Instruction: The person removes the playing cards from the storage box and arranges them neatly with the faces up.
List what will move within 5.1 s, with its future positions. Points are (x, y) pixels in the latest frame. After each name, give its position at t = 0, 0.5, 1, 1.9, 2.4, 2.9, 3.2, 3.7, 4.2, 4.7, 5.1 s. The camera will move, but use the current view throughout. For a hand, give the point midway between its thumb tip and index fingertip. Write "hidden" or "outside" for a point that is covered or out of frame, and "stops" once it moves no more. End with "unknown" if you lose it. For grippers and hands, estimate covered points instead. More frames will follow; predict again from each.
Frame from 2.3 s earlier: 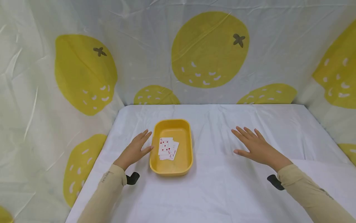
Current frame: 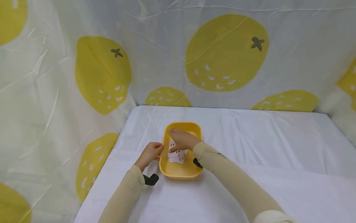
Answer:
five of diamonds card: (173, 147) (173, 149) (173, 147) (179, 139) (203, 136) (213, 148) (213, 155) stops
right hand: (172, 143) (176, 150) (177, 151) (182, 142) (208, 137) (217, 150) (217, 157) (217, 158) (214, 143) (194, 131) (178, 133)

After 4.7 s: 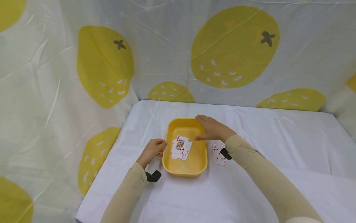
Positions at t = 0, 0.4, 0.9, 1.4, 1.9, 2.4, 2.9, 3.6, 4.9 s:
king of hearts card: (180, 145) (180, 145) (180, 145) (179, 145) (176, 144) (178, 142) (191, 137) (221, 140) (238, 156)
right hand: (199, 128) (183, 130) (180, 141) (182, 148) (181, 147) (181, 144) (194, 138) (224, 141) (241, 155)

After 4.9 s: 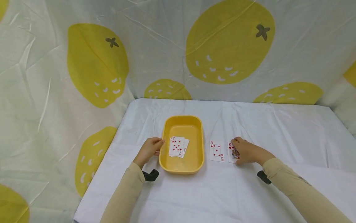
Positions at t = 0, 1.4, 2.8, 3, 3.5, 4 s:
seven of diamonds card: (177, 146) (177, 146) (175, 145) (174, 145) (174, 142) (180, 133)
right hand: (237, 152) (189, 132) (180, 149) (181, 149) (180, 144) (186, 135)

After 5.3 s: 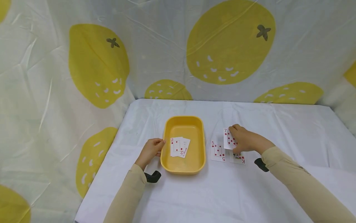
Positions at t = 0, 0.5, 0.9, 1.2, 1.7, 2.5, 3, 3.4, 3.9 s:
seven of diamonds card: (230, 139) (251, 148) (254, 154) stops
right hand: (236, 140) (256, 150) (259, 155) (259, 155) (250, 148) (216, 136) (192, 133) (177, 135) (173, 142)

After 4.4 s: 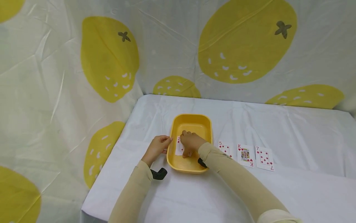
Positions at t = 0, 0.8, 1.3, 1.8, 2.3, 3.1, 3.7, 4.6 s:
two of diamonds card: (181, 146) (182, 143) (188, 138) (213, 133) (245, 139) (282, 158) (282, 162) (285, 171)
right hand: (186, 149) (188, 145) (193, 140) (217, 134) (251, 140) (287, 161) (287, 165) (264, 151)

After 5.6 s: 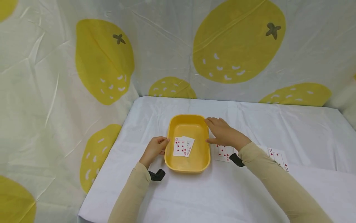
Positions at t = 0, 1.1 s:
right hand: (210, 131) (180, 138)

